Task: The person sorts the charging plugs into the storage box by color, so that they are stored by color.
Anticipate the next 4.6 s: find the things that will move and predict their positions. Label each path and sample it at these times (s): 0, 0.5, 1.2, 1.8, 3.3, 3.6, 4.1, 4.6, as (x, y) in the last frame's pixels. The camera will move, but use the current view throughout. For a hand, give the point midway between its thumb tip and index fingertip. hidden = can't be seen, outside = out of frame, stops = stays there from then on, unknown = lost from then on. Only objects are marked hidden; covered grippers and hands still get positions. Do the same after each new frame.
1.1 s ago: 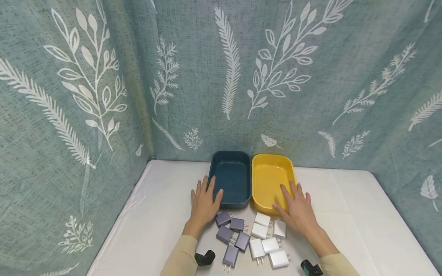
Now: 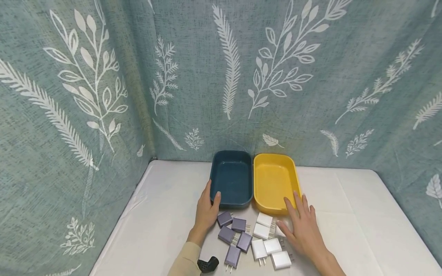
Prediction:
right hand: (270, 208) (273, 215) (280, 219) (277, 223) (275, 225) stops

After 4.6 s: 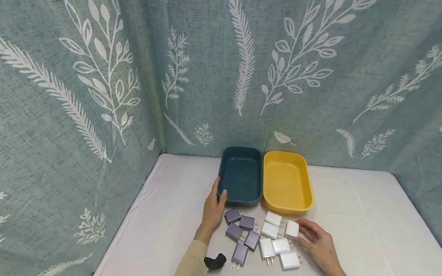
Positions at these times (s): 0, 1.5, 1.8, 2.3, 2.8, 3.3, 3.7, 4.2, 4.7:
white charging plug: (292, 228) (294, 228) (294, 226) (294, 220) (292, 216) (290, 212) (290, 208) (294, 200) (294, 196)
right hand: (285, 226) (287, 225) (288, 223) (289, 218) (287, 214) (285, 210) (285, 206) (289, 198) (288, 194)

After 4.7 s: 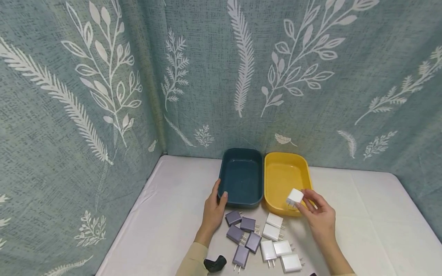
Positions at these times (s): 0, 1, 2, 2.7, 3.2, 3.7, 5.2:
white charging plug: (295, 197) (293, 192) (291, 186) (289, 201) stops
right hand: (289, 195) (287, 189) (286, 184) (284, 181) (285, 185) (286, 189) (282, 202)

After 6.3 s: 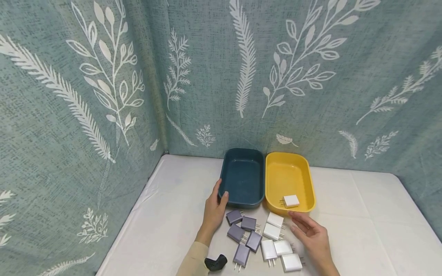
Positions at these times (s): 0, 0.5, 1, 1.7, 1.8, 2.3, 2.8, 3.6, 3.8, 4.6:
right hand: (281, 217) (279, 217) (277, 216) (273, 219) stops

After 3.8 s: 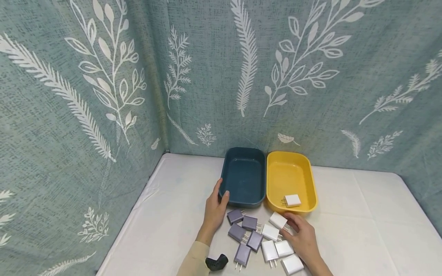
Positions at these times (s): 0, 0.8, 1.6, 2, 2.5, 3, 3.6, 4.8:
white charging plug: (278, 220) (279, 220) (278, 220) (278, 220) (278, 221) (275, 220) (274, 217) (280, 207)
right hand: (272, 220) (273, 220) (272, 219) (272, 219) (272, 220) (269, 219) (270, 217) (275, 208)

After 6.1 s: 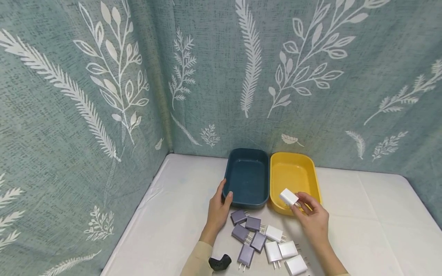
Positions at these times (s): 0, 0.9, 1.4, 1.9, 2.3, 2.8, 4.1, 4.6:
white charging plug: (289, 197) (288, 194) (292, 193) (297, 191) (296, 189) (298, 188) (302, 185) (292, 189)
right hand: (283, 199) (281, 195) (286, 194) (291, 192) (290, 190) (293, 189) (296, 186) (299, 184)

